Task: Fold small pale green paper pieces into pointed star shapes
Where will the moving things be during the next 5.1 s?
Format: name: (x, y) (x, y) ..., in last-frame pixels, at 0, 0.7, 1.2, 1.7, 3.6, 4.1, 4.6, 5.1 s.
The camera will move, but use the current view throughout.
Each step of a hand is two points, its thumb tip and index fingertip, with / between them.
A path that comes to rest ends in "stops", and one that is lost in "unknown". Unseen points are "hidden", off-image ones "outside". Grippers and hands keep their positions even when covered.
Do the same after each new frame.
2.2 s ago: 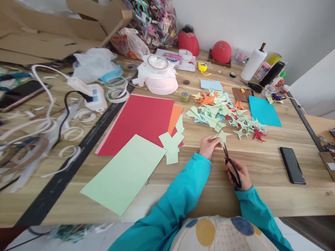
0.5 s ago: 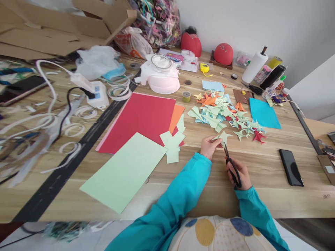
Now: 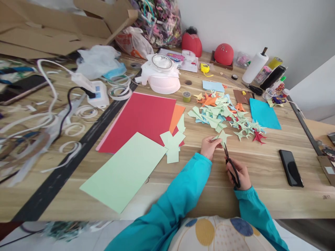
black-handled scissors: (230, 166) (230, 166) (230, 166) (229, 166) hidden (244, 161) (252, 157) (256, 160)
pale green paper star: (223, 137) (223, 136) (222, 137) (222, 137) (222, 137) (221, 136) (222, 138) (225, 146)
left hand: (223, 140)/(222, 139) (222, 137)/(221, 139) (221, 136)/(220, 140) (221, 136)/(220, 140) (222, 138)/(221, 138) (220, 137)/(220, 137) (220, 138)/(221, 139) (224, 141)/(226, 147)

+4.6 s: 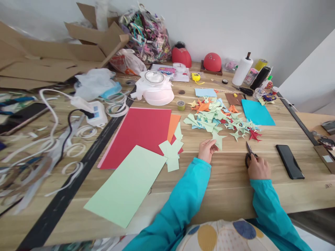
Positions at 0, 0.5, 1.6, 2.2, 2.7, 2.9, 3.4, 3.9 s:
pale green paper star: (218, 140) (222, 148) (223, 145) (223, 143) (220, 144) stops
left hand: (216, 140)/(217, 142) (220, 143)/(222, 148) (221, 149)/(221, 145) (222, 149)/(222, 147) (219, 145)/(217, 146) stops
right hand: (251, 160)/(251, 155) (223, 150)/(221, 140) (225, 143)/(224, 144) (224, 144)/(223, 142) (222, 146)/(219, 145) stops

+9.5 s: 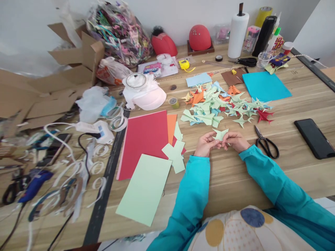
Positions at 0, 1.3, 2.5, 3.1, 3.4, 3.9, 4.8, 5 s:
left hand: (221, 141)/(218, 133) (218, 137)/(218, 131) (222, 140)/(219, 140) (223, 140)/(221, 138) (223, 139)/(222, 138) (222, 140)/(222, 139) stops
right hand: (224, 140)/(224, 142) (227, 137)/(225, 135) (224, 134)/(220, 137) (224, 136)/(219, 133) (224, 137)/(220, 134) (223, 138)/(221, 135) (223, 139)/(220, 137) (223, 141)/(220, 138)

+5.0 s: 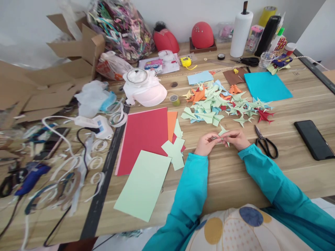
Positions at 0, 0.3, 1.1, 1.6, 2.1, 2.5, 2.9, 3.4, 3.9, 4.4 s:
left hand: (222, 140)/(221, 139) (223, 140)/(220, 138) (221, 138)/(218, 138) (221, 137)/(218, 137) (221, 137)/(218, 138) (221, 137)/(218, 138) (221, 137)/(218, 138) (220, 137)/(213, 136) (218, 136)/(214, 133) (222, 138)/(218, 131)

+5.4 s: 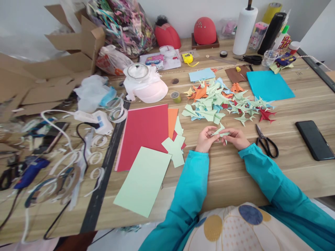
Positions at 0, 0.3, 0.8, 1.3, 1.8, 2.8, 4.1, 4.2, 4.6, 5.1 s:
right hand: (224, 137)/(220, 133) (223, 139)/(219, 135) (224, 139)/(222, 134) (226, 136)/(222, 134) (225, 137)/(222, 134) (228, 134)/(227, 132) (230, 130)/(227, 125) (228, 131)/(227, 126) (224, 135)/(225, 131) (224, 133)/(224, 132)

